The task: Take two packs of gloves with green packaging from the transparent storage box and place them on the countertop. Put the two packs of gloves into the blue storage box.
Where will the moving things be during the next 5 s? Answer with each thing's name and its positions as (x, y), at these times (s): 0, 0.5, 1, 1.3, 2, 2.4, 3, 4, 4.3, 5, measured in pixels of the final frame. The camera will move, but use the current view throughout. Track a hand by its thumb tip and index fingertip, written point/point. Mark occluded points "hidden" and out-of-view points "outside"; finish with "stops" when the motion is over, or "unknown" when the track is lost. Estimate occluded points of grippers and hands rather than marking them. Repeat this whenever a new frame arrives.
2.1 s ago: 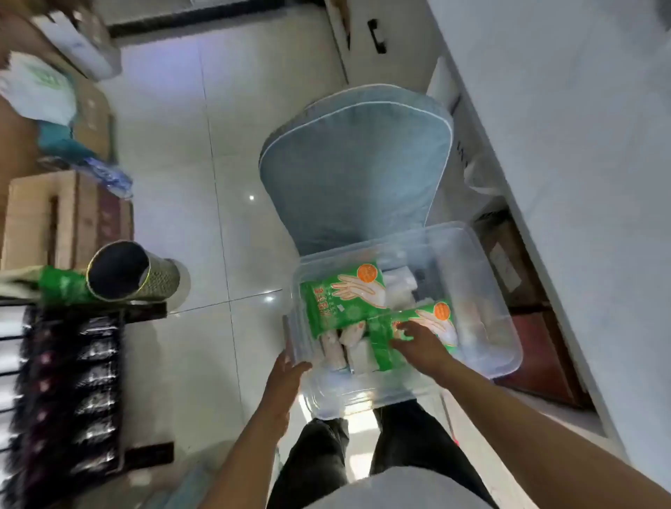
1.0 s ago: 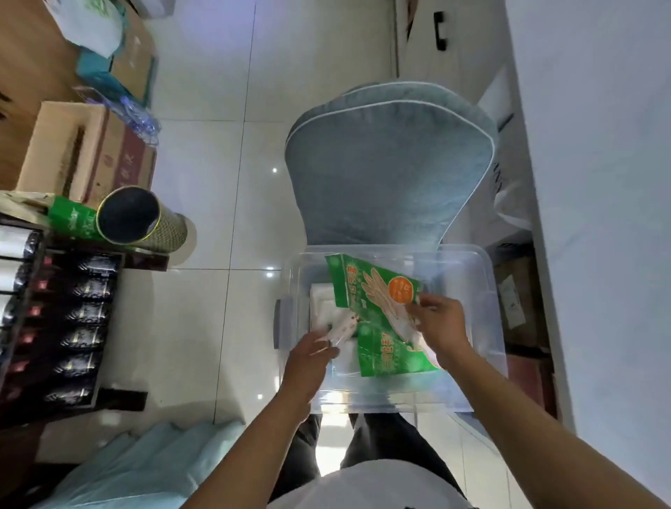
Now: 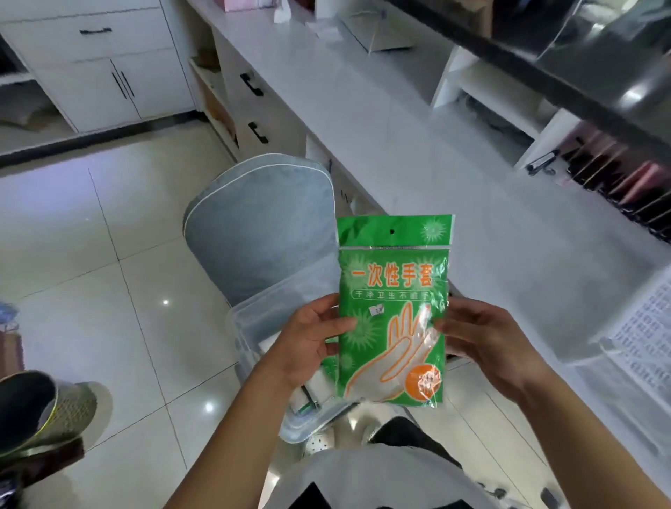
green pack of disposable gloves: (393, 310) (457, 381) (467, 433) (462, 451) (477, 364) (551, 297) outside (666, 272) (540, 240) (510, 249)
green pack of disposable gloves: (330, 367) (330, 367) (363, 344) (360, 347) (347, 329) (407, 248) (545, 251) (502, 259) (468, 242) (502, 247)
left hand: (358, 322)/(362, 299) (382, 373)/(383, 362) (346, 346)/(344, 346) (358, 334)/(354, 329) (347, 326)/(349, 319) (393, 236)/(402, 225) (547, 298)/(545, 291) (484, 249)/(490, 240) (470, 256)/(468, 257) (483, 260)/(481, 243)
right hand: (437, 326)/(427, 309) (482, 399)/(479, 385) (487, 448)/(482, 436) (474, 468)/(478, 447) (500, 390)/(498, 371) (573, 322)/(578, 302) outside outside (575, 252)/(570, 246) (532, 255)/(532, 254)

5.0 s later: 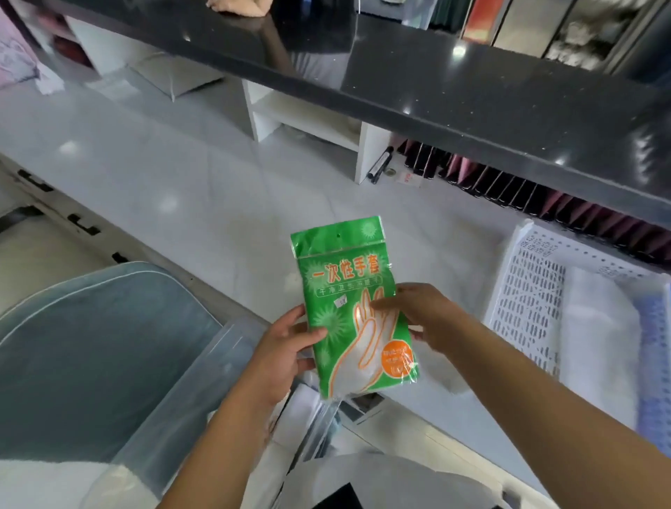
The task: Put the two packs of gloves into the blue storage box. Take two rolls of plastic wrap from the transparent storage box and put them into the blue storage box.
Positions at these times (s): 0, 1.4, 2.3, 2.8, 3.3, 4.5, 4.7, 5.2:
green pack of disposable gloves: (352, 309) outside outside outside outside outside stops
green pack of disposable gloves: (341, 313) outside outside outside outside hidden hidden hidden
left hand: (329, 335)/(326, 308) outside outside outside outside/(670, 361) outside/(306, 485) outside outside
right hand: (375, 309)/(376, 303) outside outside outside outside outside outside outside/(223, 497)

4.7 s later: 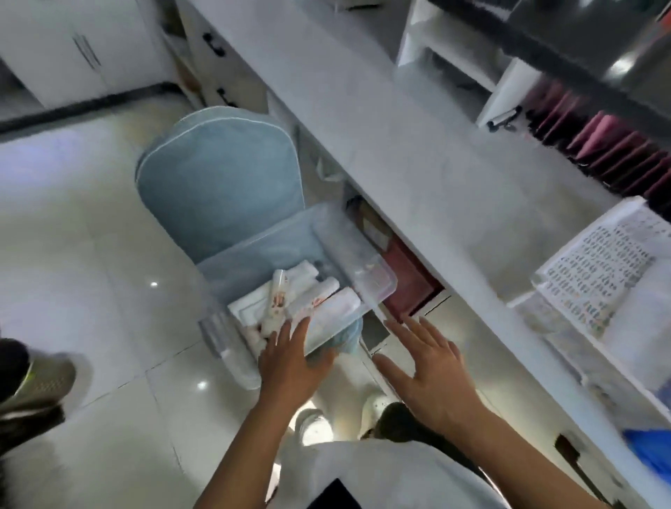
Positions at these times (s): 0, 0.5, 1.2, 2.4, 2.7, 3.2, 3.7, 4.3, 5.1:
roll of plastic wrap with printed label: (276, 299) (276, 299) (278, 289) (266, 307) (253, 286) (290, 247) (496, 239) outside outside
roll of plastic wrap with printed label: (312, 298) (312, 298) (312, 298) (314, 296) (303, 272) (360, 244) outside outside outside
left hand: (331, 346)/(306, 314) (283, 337)/(260, 320) (282, 311)/(270, 303) (278, 309)/(264, 305) (266, 290)/(249, 282) (300, 270)/(286, 239) (492, 279)/(494, 243) outside outside
right hand: (375, 351)/(381, 314) (298, 302)/(299, 290) (320, 311)/(325, 308) (318, 298)/(303, 292) (307, 278)/(305, 262) (346, 257)/(354, 235) outside outside outside

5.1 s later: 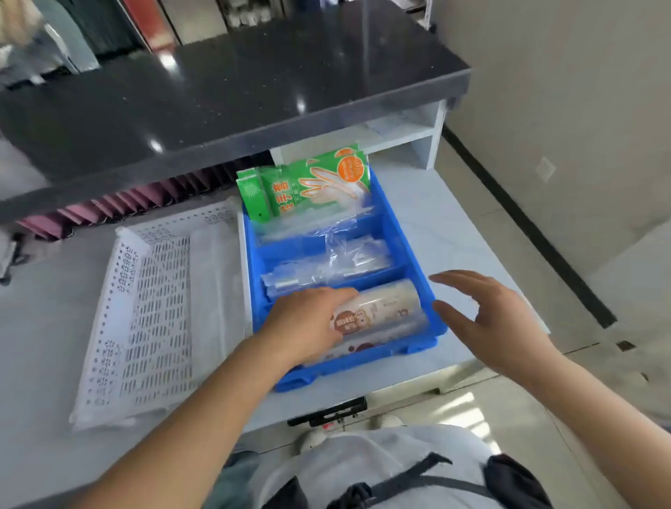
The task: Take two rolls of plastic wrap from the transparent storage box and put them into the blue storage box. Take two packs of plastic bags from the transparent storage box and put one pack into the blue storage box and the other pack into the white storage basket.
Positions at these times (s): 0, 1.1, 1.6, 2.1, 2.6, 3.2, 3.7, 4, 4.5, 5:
left hand: (342, 330)/(360, 289) (308, 337)/(315, 303) (281, 377)/(248, 319) outside outside outside outside outside outside outside
right hand: (436, 304)/(427, 279) (400, 311)/(382, 288) (321, 377)/(308, 319) outside outside outside outside outside outside outside

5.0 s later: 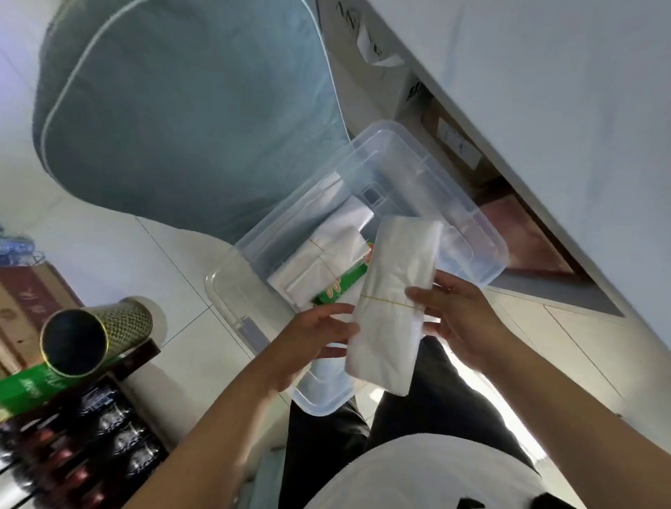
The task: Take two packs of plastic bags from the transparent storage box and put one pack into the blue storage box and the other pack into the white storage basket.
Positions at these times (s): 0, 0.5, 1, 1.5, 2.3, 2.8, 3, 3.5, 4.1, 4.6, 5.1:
rubber-banded pack of white plastic bags: (393, 303) (424, 323) (416, 304) (334, 314) outside outside outside hidden hidden outside outside
rubber-banded pack of white plastic bags: (327, 268) (340, 253) (350, 272) (278, 370) outside hidden hidden hidden hidden outside outside
left hand: (358, 331)/(359, 313) (329, 272)/(321, 250) (339, 279)/(336, 264) (295, 334)/(299, 284) outside outside outside unknown
right hand: (404, 295)/(400, 276) (439, 316)/(435, 297) (434, 297)/(424, 279) (357, 307)/(347, 274) outside outside outside unknown

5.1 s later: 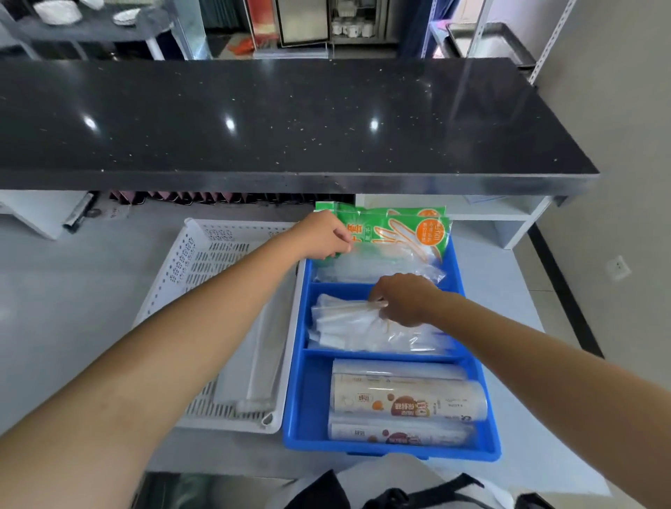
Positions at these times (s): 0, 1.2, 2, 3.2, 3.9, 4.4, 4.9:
rubber-banded pack of white plastic bags: (377, 320) (382, 309) (418, 307) hidden hidden hidden hidden
rubber-banded pack of white plastic bags: (374, 330) (380, 321) (416, 323) hidden hidden hidden hidden
left hand: (347, 248)/(352, 248) (374, 275)/(364, 279) (342, 409)/(310, 358) outside outside outside outside
right hand: (380, 307)/(367, 295) (395, 278)/(398, 284) (413, 376)/(402, 334) outside outside outside outside

